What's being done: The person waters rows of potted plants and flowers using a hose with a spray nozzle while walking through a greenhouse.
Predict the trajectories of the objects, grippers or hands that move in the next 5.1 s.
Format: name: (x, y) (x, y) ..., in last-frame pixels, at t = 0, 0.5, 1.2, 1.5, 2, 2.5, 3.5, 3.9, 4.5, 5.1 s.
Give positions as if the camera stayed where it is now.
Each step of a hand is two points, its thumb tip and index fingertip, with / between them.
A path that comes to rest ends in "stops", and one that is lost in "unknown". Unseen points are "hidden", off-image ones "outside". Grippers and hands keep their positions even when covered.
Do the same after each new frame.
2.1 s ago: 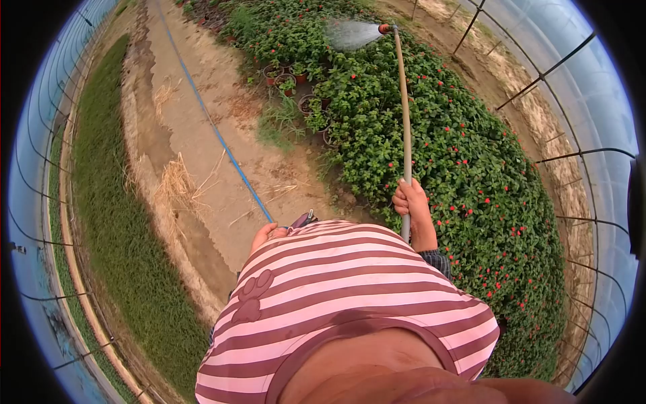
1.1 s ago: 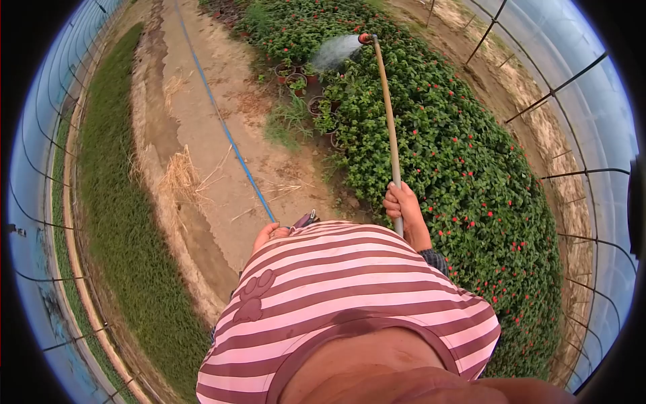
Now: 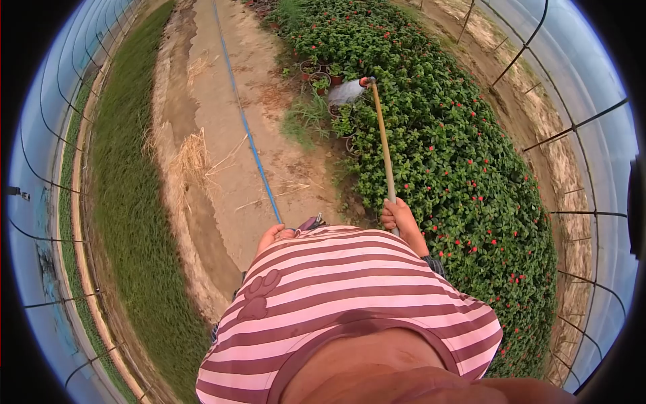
hose spray wand with orange nozzle: (386, 151) (393, 111) (312, 69) (278, 53) (275, 50) (272, 47) (292, 34) (319, 61) (338, 74) (350, 51)
left hand: (279, 225)/(282, 231) (288, 225)/(285, 220) (225, 170)/(223, 177) (209, 167)/(211, 170) (199, 160)/(196, 163) (199, 148)/(193, 153) (210, 144)/(214, 144) (215, 141)/(219, 141) (216, 135)/(219, 135) (232, 131)/(237, 133)
right hand: (386, 200)/(392, 204) (395, 172)/(397, 175) (312, 120)/(316, 124) (276, 108)/(279, 111) unknown

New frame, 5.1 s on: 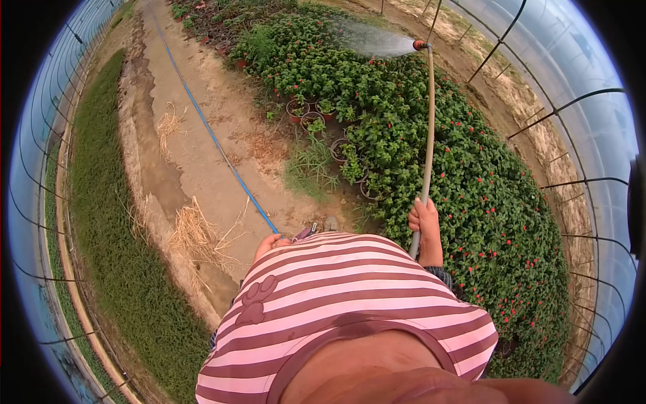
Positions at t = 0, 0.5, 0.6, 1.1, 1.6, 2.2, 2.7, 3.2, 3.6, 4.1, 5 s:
hose spray wand with orange nozzle: (431, 146) (455, 165) (455, 160) (430, 106) (412, 104) (413, 115) (361, 59) (368, 46) (398, 64) (386, 66) (347, 22)
left hand: (280, 240)/(284, 237) (287, 208)/(289, 208) (289, 201)/(298, 202) (292, 179)/(289, 180) (270, 146)/(277, 148) (221, 112)/(223, 114) (223, 99)/(223, 102) (236, 73)/(237, 75) (237, 66)/(237, 69) stops
right hand: (418, 199)/(420, 203) (436, 196)/(440, 201) (437, 189)/(440, 194) (423, 142)/(423, 146) (398, 133)/(401, 138) (382, 142)/(390, 150) (341, 85)/(343, 89) (351, 69)/(357, 73) (372, 85)/(380, 91) (356, 87)/(362, 92) (332, 48)/(335, 49)

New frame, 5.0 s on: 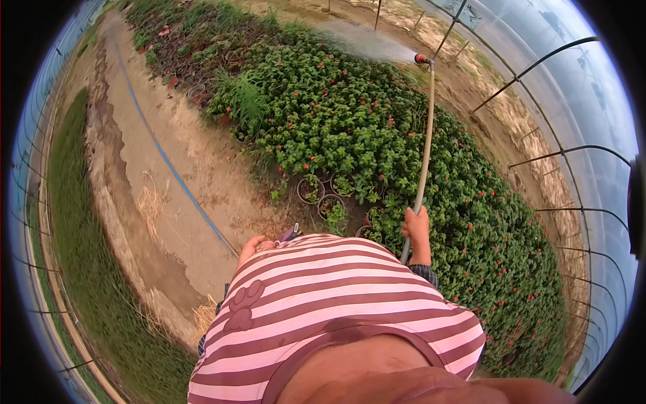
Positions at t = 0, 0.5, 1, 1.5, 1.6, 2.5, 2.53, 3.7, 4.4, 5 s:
hose spray wand with orange nozzle: (427, 157) (439, 180) (422, 149) (432, 168) (432, 172) (408, 134) (407, 135) (418, 160) (379, 135) (373, 165)
left hand: (261, 236)/(262, 242) (257, 238)/(258, 246) (258, 242)/(256, 250) (254, 245)/(253, 253) (254, 247)/(253, 255) (248, 251)/(251, 255) (248, 252)/(253, 254) (250, 252)/(253, 257) (251, 254)/(249, 262) (255, 269)/(255, 266)
right hand: (409, 209)/(413, 212) (416, 220)/(421, 222) (404, 202)/(409, 206) (416, 211)/(423, 213) (416, 211)/(422, 214) (395, 188)/(401, 192) (395, 188)/(402, 192) (404, 200)/(410, 204) (385, 189)/(378, 191) (373, 202)/(376, 206)

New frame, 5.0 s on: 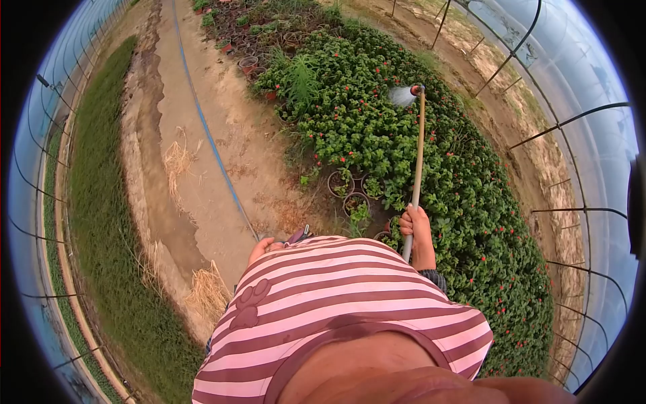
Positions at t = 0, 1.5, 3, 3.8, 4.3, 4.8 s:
hose spray wand with orange nozzle: (419, 170) (293, 125) (267, 144) (249, 148) (275, 174) (264, 154)
left hand: (276, 243)/(277, 240) (187, 223)/(185, 228) (185, 228)/(184, 233) (182, 234)/(180, 241) (183, 232)/(181, 239) (185, 228)/(182, 233)
right hand: (410, 205)/(412, 209) (291, 176)/(290, 181) (272, 185)/(275, 188) (258, 193)/(263, 196) (278, 216)/(284, 219) (269, 206)/(275, 209)

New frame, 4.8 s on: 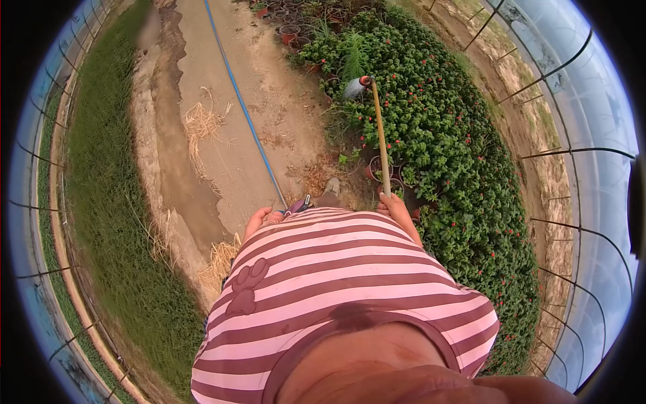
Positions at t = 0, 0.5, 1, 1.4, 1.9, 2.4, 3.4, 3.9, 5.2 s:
hose spray wand with orange nozzle: (382, 141) (407, 113) (465, 163) (485, 157) (467, 88) (463, 94) outside outside outside
left hand: (269, 208)/(268, 213) (269, 203)/(273, 206) (279, 179)/(280, 178) (299, 144)/(296, 147) (304, 125)/(303, 126) (294, 99)/(293, 103) (211, 55)/(211, 58) (202, 55)/(206, 56) (193, 18)/(196, 18)
right hand: (382, 194)/(386, 197) (395, 179)/(398, 183) (442, 195)/(442, 201) (456, 180)/(459, 187) (448, 120)/(450, 125) (443, 119)/(446, 125) (312, 20)/(317, 23) (291, 4)/(295, 6) outside

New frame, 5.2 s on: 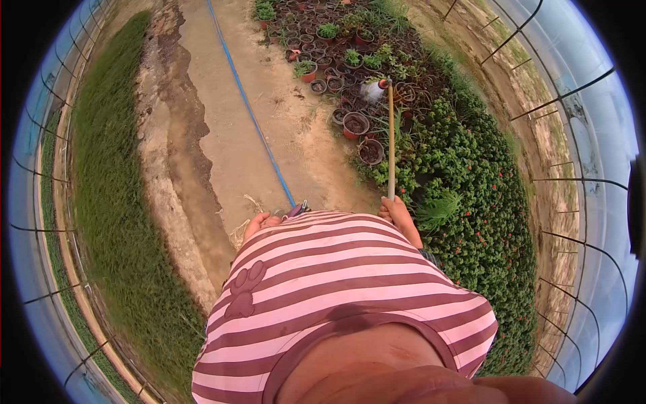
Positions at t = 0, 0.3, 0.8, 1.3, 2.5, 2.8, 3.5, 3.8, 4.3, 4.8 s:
hose spray wand with orange nozzle: (392, 146) (337, 118) (298, 123) (296, 107) (397, 109) (419, 99) (363, 32) (333, 23) (275, 13) (276, 11)
left hand: (267, 214)/(274, 217) (227, 209)/(233, 212) (198, 207)/(198, 213) (194, 204)/(198, 206) (219, 156)/(216, 159) (228, 136)/(228, 134) (230, 113)/(232, 115) (214, 87)/(211, 88) (180, 72)/(177, 74) (166, 65)/(163, 66)
right hand: (384, 198)/(387, 198) (336, 183)/(341, 183) (298, 181)/(304, 180) (292, 174)/(298, 175) (371, 143)/(374, 149) (389, 127)/(391, 133) (349, 61)/(354, 65) (319, 51)/(323, 54) (262, 40)/(266, 42) (263, 32)/(267, 34)

